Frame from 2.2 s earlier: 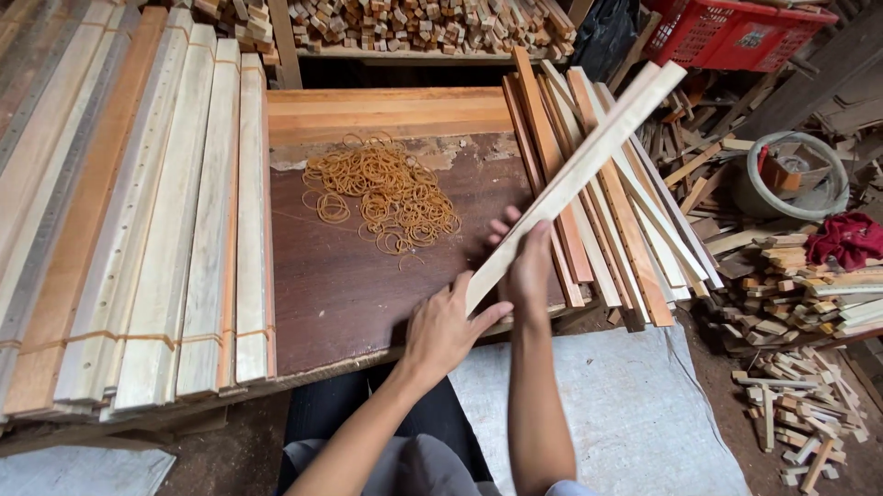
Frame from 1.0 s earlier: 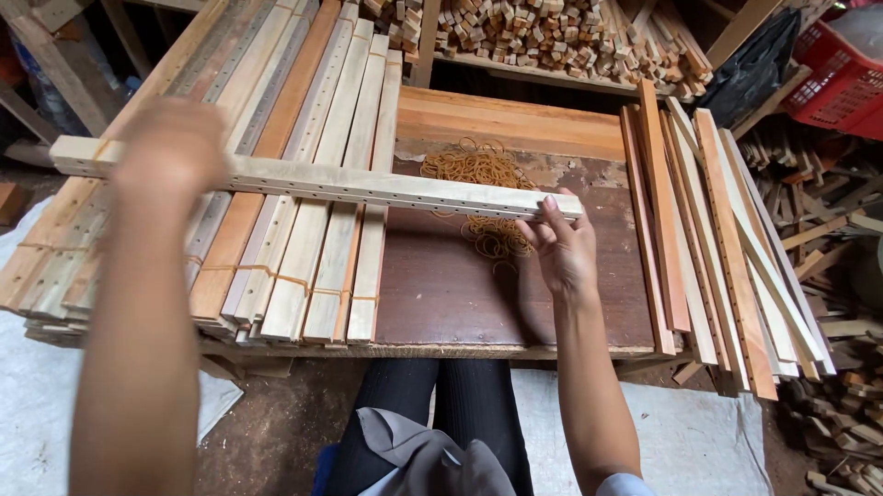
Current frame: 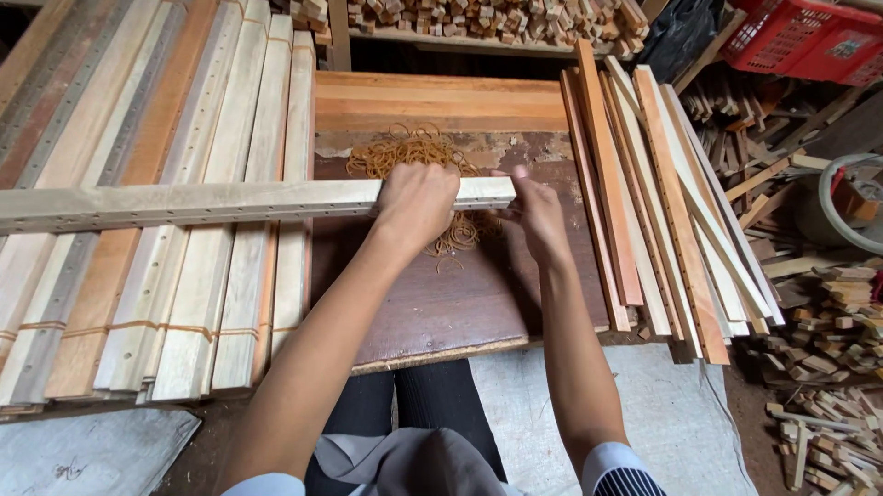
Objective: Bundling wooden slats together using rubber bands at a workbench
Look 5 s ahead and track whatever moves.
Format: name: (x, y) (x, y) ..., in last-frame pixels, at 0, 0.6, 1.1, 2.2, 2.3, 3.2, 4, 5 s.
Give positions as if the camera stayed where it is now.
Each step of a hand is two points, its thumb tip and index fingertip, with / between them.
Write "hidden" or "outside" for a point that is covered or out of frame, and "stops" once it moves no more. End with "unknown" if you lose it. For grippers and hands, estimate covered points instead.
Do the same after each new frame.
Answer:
bundle of pale drilled wooden slats: (235, 203) (241, 203) (247, 209) (242, 204) (243, 206) (218, 230) (300, 225) (251, 179)
tan rubber band: hidden hidden hidden (465, 236) (475, 257) (489, 247) (495, 348) hidden
left hand: (442, 210)/(439, 197) (447, 212)/(443, 200) (440, 209)/(443, 193) (428, 200)/(448, 152) (427, 199)/(451, 151) (445, 259)/(463, 212) (494, 389)/(468, 292) (255, 269)/(260, 244)
right hand: (517, 176)/(495, 180) (460, 215)/(474, 210) (482, 212)/(486, 211) (453, 301)/(456, 299) (490, 322)/(473, 349) (486, 277)/(473, 236) (473, 326)/(456, 339) (227, 287)/(231, 293)

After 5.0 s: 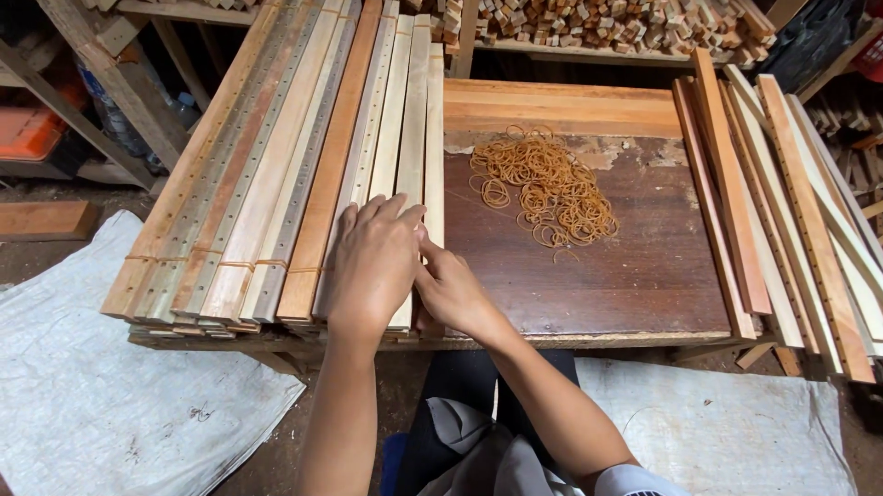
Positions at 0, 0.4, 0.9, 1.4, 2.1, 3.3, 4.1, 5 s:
orange-brown wooden slat: (728, 176) (728, 176) (728, 176) (730, 165) (637, 191) (611, 210) stops
pale drilled wooden slats: hidden hidden hidden (803, 195) (803, 195) (768, 198) (727, 221) (642, 195)
left hand: (421, 235)/(423, 215) (413, 230)/(421, 214) (640, 259)/(654, 246) (709, 272)/(710, 249) (644, 289)/(636, 262) (787, 316)/(765, 287) (728, 327)/(698, 289) (656, 318)/(636, 286)
right hand: (406, 245)/(396, 255) (398, 257)/(410, 235) (615, 277)/(608, 271) (734, 265)/(750, 249) (641, 296)/(650, 281) (762, 344)/(776, 323) (706, 255)/(723, 261) (633, 247)/(650, 236)

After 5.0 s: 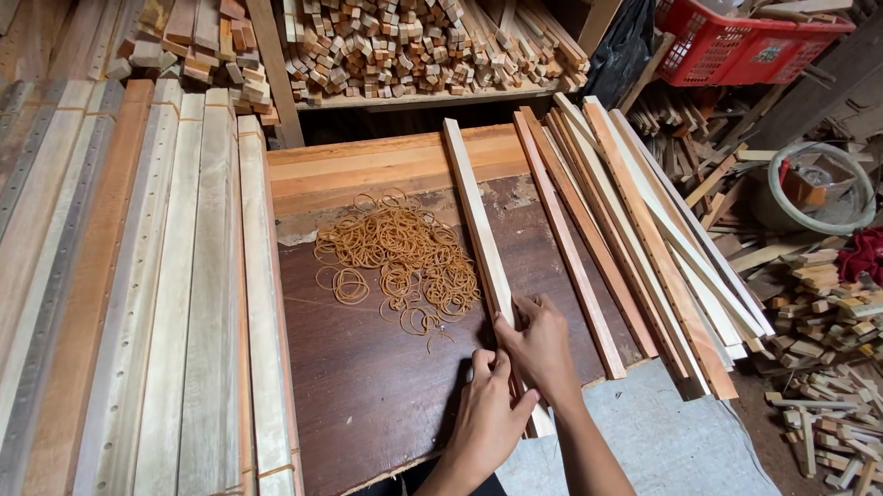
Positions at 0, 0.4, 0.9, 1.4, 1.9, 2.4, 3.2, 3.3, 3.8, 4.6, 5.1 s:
orange-brown wooden slat: (476, 262) (476, 262) (503, 266) (494, 273) (227, 369) (161, 348) (141, 355) (145, 351) (162, 351) hidden hidden
pale drilled wooden slats: (493, 262) (490, 264) (518, 269) (502, 299) (176, 402) (130, 358) (140, 351) (146, 348) (163, 347) (157, 332) (150, 336)
left hand: (534, 392)/(510, 357) (535, 398)/(503, 355) (530, 404)/(501, 338) (334, 424)/(407, 373) outside outside (377, 327)/(368, 298) (379, 326)/(367, 299) (388, 320)/(365, 294) (370, 309)/(359, 281) (368, 306)/(358, 278)
right hand: (499, 314)/(515, 292) (486, 322)/(507, 313) (512, 278)/(493, 289) (564, 200)/(543, 195) (398, 287)/(376, 284) (408, 276)/(407, 274) (483, 278)/(454, 260) (491, 280)/(464, 260) (479, 264)/(461, 257) (416, 285)/(425, 276) (423, 274)/(425, 266)

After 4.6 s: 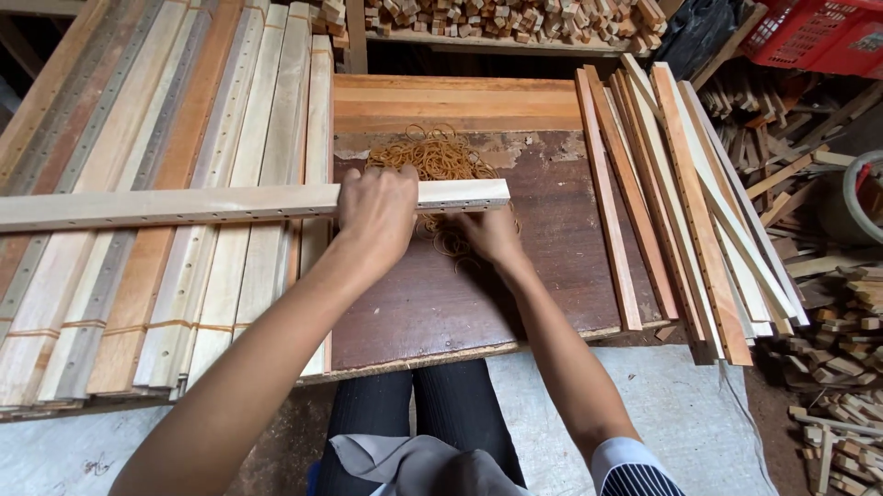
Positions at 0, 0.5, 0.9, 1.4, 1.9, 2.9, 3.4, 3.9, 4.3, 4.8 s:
pale drilled wooden slats: (228, 204) (222, 205) (231, 207) (212, 214) (217, 213) (207, 221) (208, 223) (213, 223) (225, 221) (489, 148)
tan rubber band: hidden hidden hidden (492, 183) (458, 201) (470, 214) (464, 226) (468, 230) (472, 283) hidden
left hand: (407, 225)/(401, 197) (406, 219)/(401, 193) (405, 224)/(399, 198) (396, 222)/(393, 200) (406, 227)/(398, 204) (410, 233)/(402, 219) (414, 243)/(406, 235) (418, 252)/(410, 242) (422, 270)/(425, 270) (517, 253)/(529, 199)
right hand: (452, 216)/(461, 212) (459, 211)/(462, 205) (495, 175)/(501, 168) (494, 179)/(499, 149) (441, 217)/(455, 209) (489, 204)/(483, 188) (455, 260)/(450, 217) (449, 258)/(455, 232) (451, 263)/(441, 284) (510, 295)/(500, 291)

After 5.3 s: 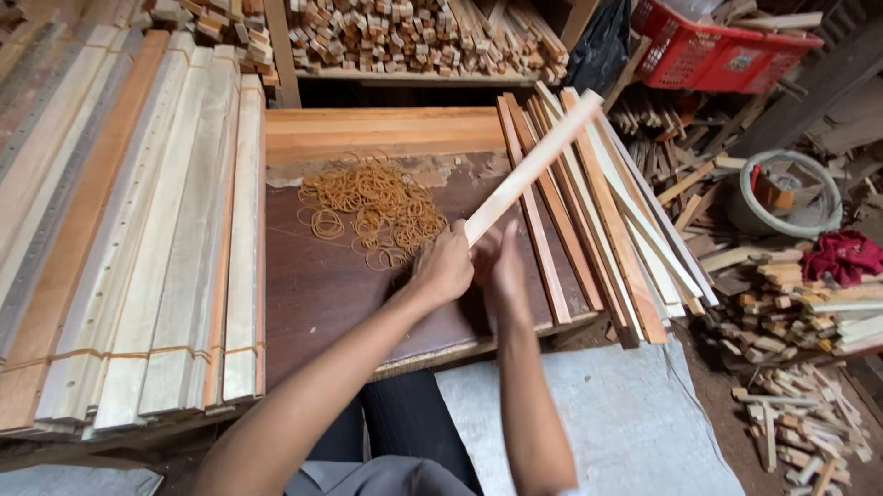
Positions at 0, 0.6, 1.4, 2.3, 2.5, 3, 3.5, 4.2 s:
orange-brown wooden slat: hidden (318, 210) (116, 253) (153, 257) (150, 258) (160, 256) (151, 258) (139, 255)
pale drilled wooden slats: (517, 182) (322, 196) (112, 234) (152, 237) (149, 240) (160, 239) (150, 240) (137, 238)
tan rubber band: hidden (58, 194) outside hidden hidden hidden hidden hidden
left hand: (466, 259)/(461, 234) (216, 204)/(264, 204) (336, 246)/(336, 170) (360, 226)/(353, 218) (359, 230)/(353, 223) (353, 232)/(354, 232) (359, 236)/(356, 232) (358, 229)/(348, 219)
right hand: (512, 220)/(482, 229) (577, 189)/(577, 178) (406, 180)/(400, 172) (428, 207)/(427, 197) (427, 216)/(429, 208) (436, 195)/(435, 205) (416, 219)/(399, 195) (446, 301)/(409, 348)

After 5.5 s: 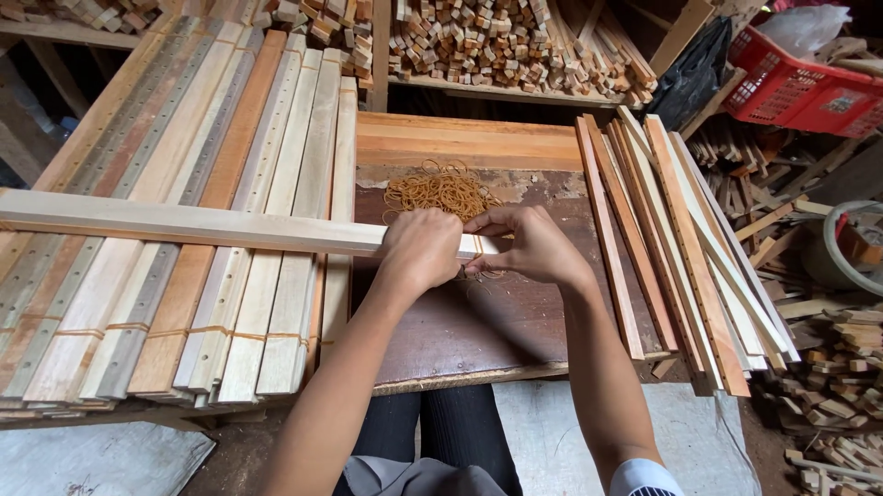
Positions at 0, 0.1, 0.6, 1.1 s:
pale drilled wooden slats: (235, 227) (233, 227) (245, 232) (297, 233)
tan rubber band: hidden hidden (1, 185) (82, 94)
tan rubber band: (477, 245) (476, 245) (474, 287) hidden
left hand: (450, 263)/(443, 252) (454, 265)/(445, 251) (456, 316)/(457, 254) (448, 294)/(391, 251)
right hand: (466, 273)/(463, 236) (458, 271)/(461, 237) (451, 273)/(459, 295) (439, 327)/(417, 317)

